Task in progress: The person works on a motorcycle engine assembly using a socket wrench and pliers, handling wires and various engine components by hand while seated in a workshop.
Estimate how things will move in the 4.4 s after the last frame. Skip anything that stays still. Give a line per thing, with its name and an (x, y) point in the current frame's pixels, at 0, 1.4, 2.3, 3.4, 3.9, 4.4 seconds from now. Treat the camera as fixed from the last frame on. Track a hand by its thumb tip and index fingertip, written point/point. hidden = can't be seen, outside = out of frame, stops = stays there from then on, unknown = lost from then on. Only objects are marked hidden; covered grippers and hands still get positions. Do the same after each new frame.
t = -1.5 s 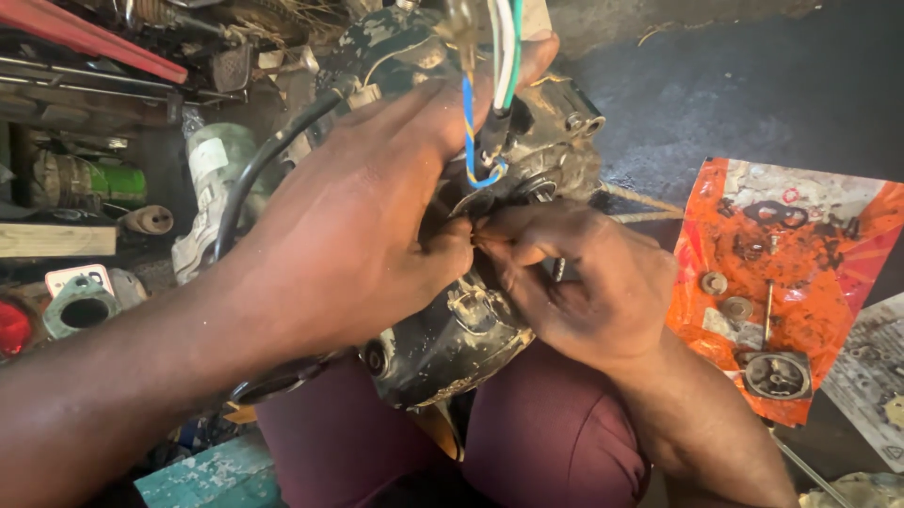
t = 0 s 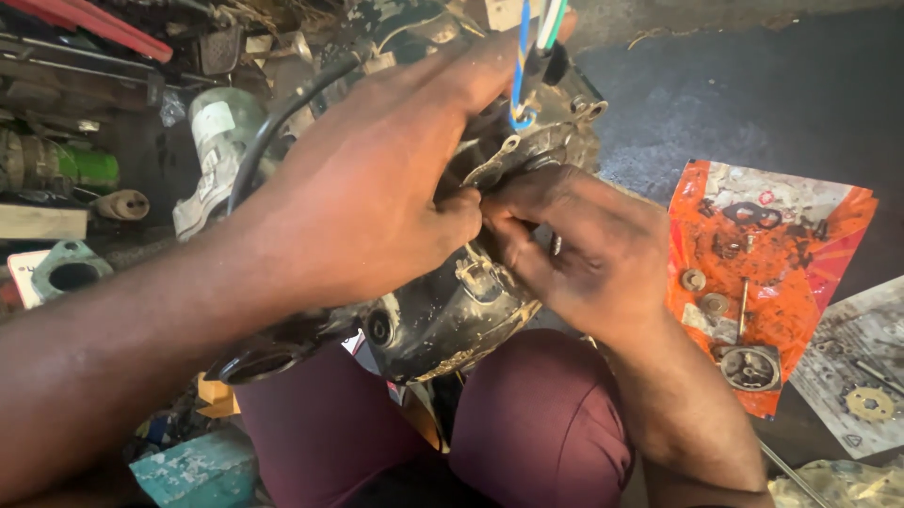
motorcycle engine: (431, 212) (391, 208) (389, 195) (394, 196) (374, 192) (390, 198)
wire harness with plastic connector: (542, 49) (513, 34) (487, 23) (484, 36) (505, 37) (517, 53)
left hand: (475, 199)/(529, 50) (448, 161)/outside (442, 157)/outside (449, 162)/(474, 22) (453, 169)/(476, 29) (463, 177)/(483, 44)
right hand: (501, 224)/(499, 206) (498, 229)/(499, 207) (504, 227)/(507, 204) (490, 220)/(519, 202) (566, 192)/(569, 197) (513, 225)/(523, 191)

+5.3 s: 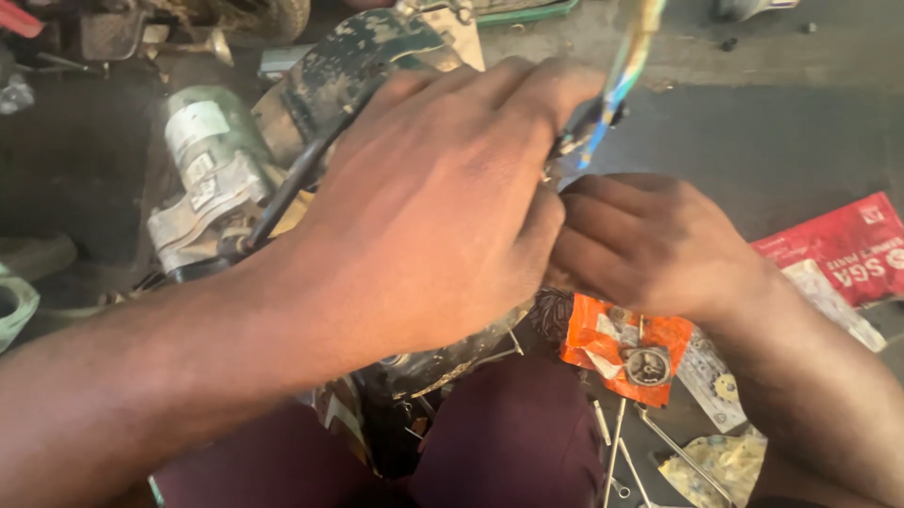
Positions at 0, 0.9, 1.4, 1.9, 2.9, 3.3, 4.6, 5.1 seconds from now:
motorcycle engine: (388, 205) (404, 192) (431, 156) (369, 193) (345, 186) (342, 182) (517, 227) (512, 294)
wire harness with plastic connector: (614, 87) (566, 119) (350, 111) (559, 83) (554, 80) (547, 82) hidden hidden
left hand: (534, 194)/(581, 76) (539, 213)/(561, 111) (413, 199)/(435, 115) (543, 158)/(541, 45) (530, 174)/(533, 44) (525, 179)/(532, 46) (528, 231)/(509, 192) (580, 392)/(559, 373)
right hand: (552, 260)/(569, 245) (524, 293)/(551, 253) (487, 248)/(481, 238) (554, 251)/(560, 218) (551, 246)/(546, 225) (551, 235)/(549, 216) (595, 252)/(577, 247) (671, 332)/(684, 311)

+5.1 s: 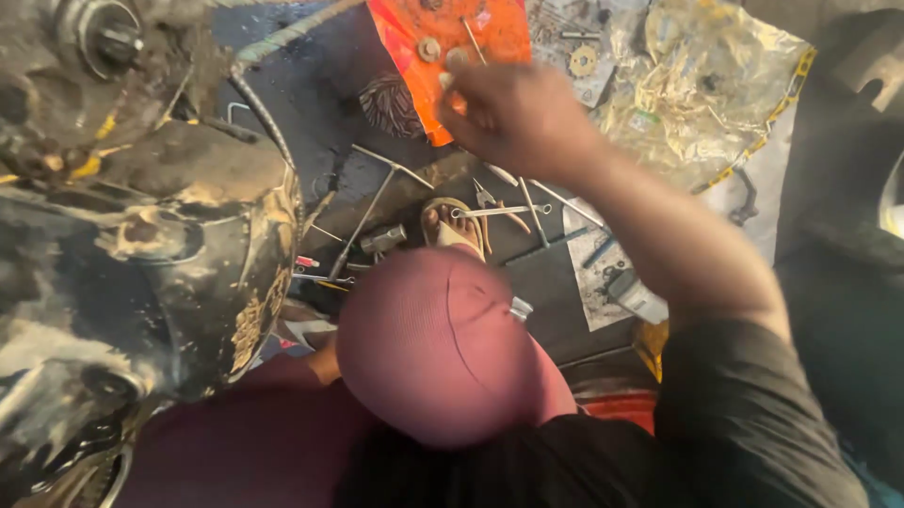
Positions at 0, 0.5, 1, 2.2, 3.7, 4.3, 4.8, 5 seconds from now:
motorcycle engine: (127, 226) (127, 226) (127, 226) (127, 226) outside (31, 163) (2, 132) (2, 132)
red-handled pliers: hidden (452, 240) (452, 240) (375, 399) hidden (306, 107) (346, 116) (373, 162)
black rag: hidden (351, 341) (348, 286) (347, 349) (224, 183) (166, 209) (173, 243) (267, 278)
left hand: (325, 263)/(281, 264) (293, 326)/(280, 341) (361, 291)/(353, 285) (260, 307)/(300, 294) (252, 166)/(186, 174) (204, 193)/(138, 185) (197, 227)/(138, 230) (318, 269)/(293, 262)
right hand: (453, 112)/(452, 81) (645, 205)/(659, 179) (358, 286)/(351, 247) (325, 399)/(355, 388) outside (254, 47)/(247, 27) (318, 111)/(318, 94) (354, 179)/(344, 168)

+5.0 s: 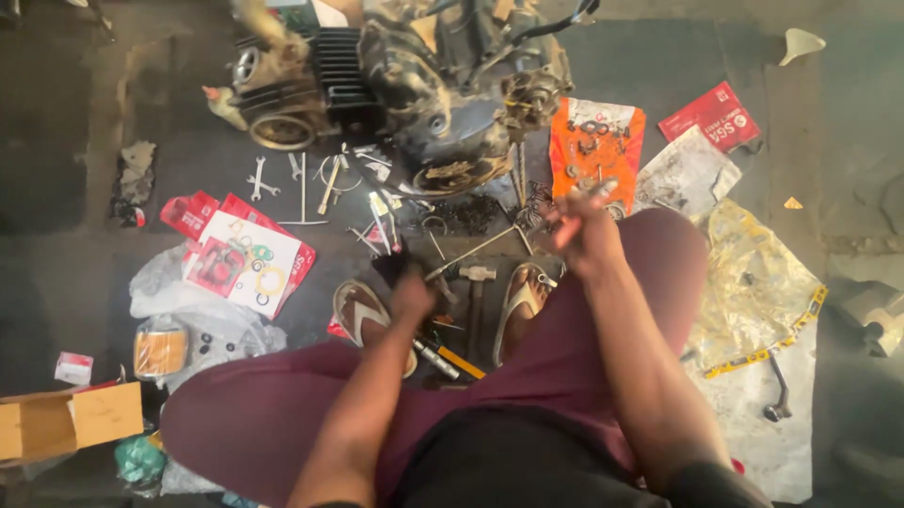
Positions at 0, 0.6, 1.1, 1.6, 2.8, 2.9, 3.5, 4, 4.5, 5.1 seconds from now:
motorcycle engine: (417, 85) (417, 85) (444, 120) (441, 115) (449, 113) (447, 115) (440, 123) (457, 110) (455, 115) (456, 106)
red-handled pliers: (583, 207) (618, 205) (578, 232) (554, 224) (583, 202) (606, 182) (569, 141) (562, 132) (578, 124) (588, 115)
wire harness with plastic connector: hidden (622, 50) (622, 50) (622, 50) (622, 50) (622, 50) (602, 81) (603, 81) (615, 96) (630, 98)
left hand: (439, 281)/(420, 268) (577, 134)/(575, 99) (565, 130)/(572, 122) (567, 131)/(571, 121) (555, 113)/(557, 12) (554, 121)/(542, 15) (553, 100)/outside (581, 89)/(576, 3) (576, 82)/(571, 10) (575, 91)/(597, 13)
right hand: (565, 212)/(559, 205) (652, 211)/(632, 170) (613, 216)/(599, 202) (613, 225)/(589, 213) (603, 206)/(598, 181) (592, 173)/(609, 159) (548, 141)/(589, 112) (545, 133)/(592, 100) (549, 117)/(595, 94) (551, 108)/(588, 103)

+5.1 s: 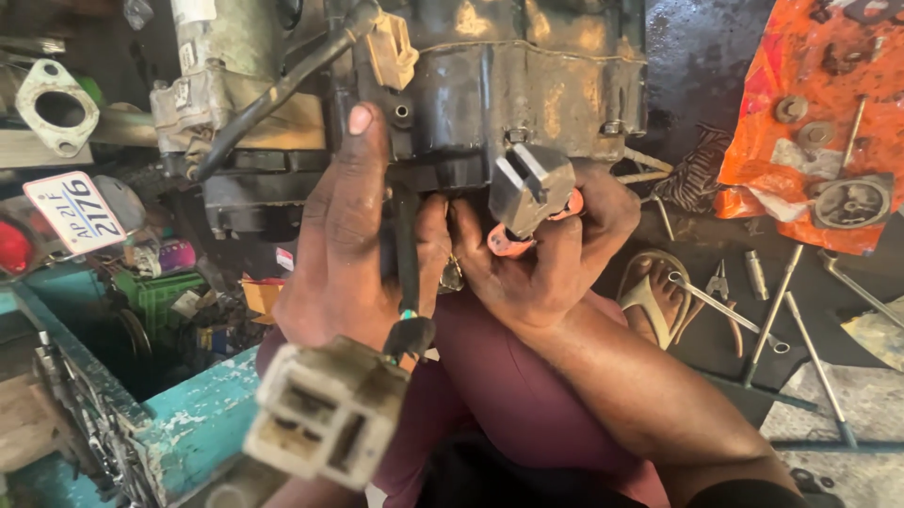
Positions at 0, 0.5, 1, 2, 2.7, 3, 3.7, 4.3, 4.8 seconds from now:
motorcycle engine: (431, 106) (437, 100) (452, 97) (460, 149) (435, 146) (438, 142) (395, 132) (441, 112) (461, 83)
red-handled pliers: (531, 202) (527, 212) (486, 207) (706, 292) (764, 305) stops
wire harness with plastic connector: (395, 346) (353, 363) (311, 376) (339, 247) (396, 255) (405, 235) (457, 230) (376, 253) (305, 281)
left hand: (442, 207)/(360, 122) (441, 202)/(345, 118) (450, 188)/(344, 112) (436, 194)/(391, 115) (440, 203)/(375, 133) (451, 204)/(387, 145) (431, 202)/(374, 119) (447, 189)/(377, 87) (449, 181)/(384, 85)
right hand: (459, 192)/(520, 189) (454, 205)/(529, 202) (458, 193)/(522, 186) (692, 284)/(709, 279) (471, 256)/(472, 254) (501, 239)/(519, 232) (489, 228)/(510, 214) (487, 224)/(497, 201) (478, 205)/(494, 187)

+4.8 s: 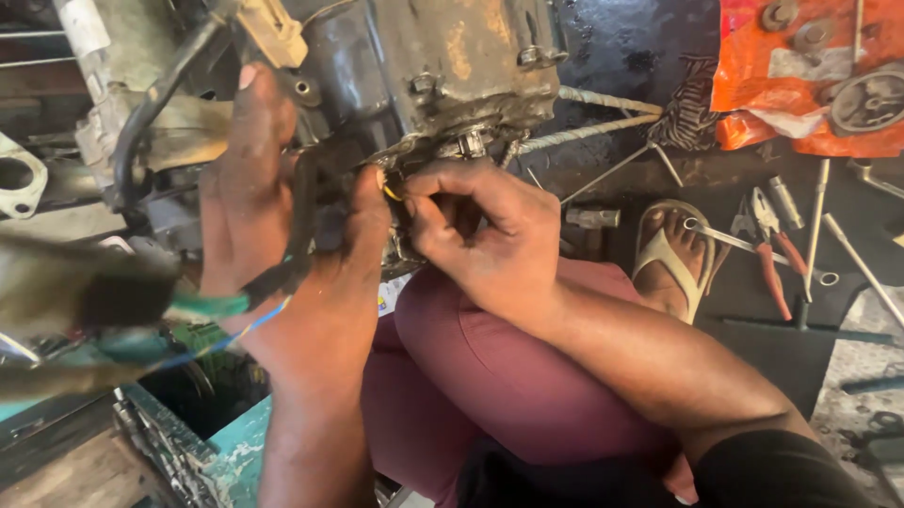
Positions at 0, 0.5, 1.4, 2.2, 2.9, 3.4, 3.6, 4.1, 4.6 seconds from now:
motorcycle engine: (346, 92) (355, 87) (366, 71) (370, 73) (369, 69) (378, 74) (381, 77) (369, 70) (372, 75)
wire harness with plastic connector: (212, 303) (214, 382) (211, 368) (211, 375) (217, 364) (213, 347) (221, 349) (284, 338) (293, 327)
left hand: (371, 185)/(255, 111) (370, 193)/(242, 130) (389, 174)/(273, 113) (382, 178)/(265, 105) (380, 174)/(268, 101) (383, 174)/(291, 93) (387, 176)/(281, 87) (386, 160)/(277, 83) (387, 163)/(288, 78)
right hand: (415, 202)/(425, 181) (418, 207)/(423, 182) (427, 181)/(430, 165) (426, 175)/(432, 158) (415, 181)/(424, 157) (440, 178)/(433, 158) (442, 178)/(431, 158) (425, 177)/(435, 157) (424, 172)/(434, 156)

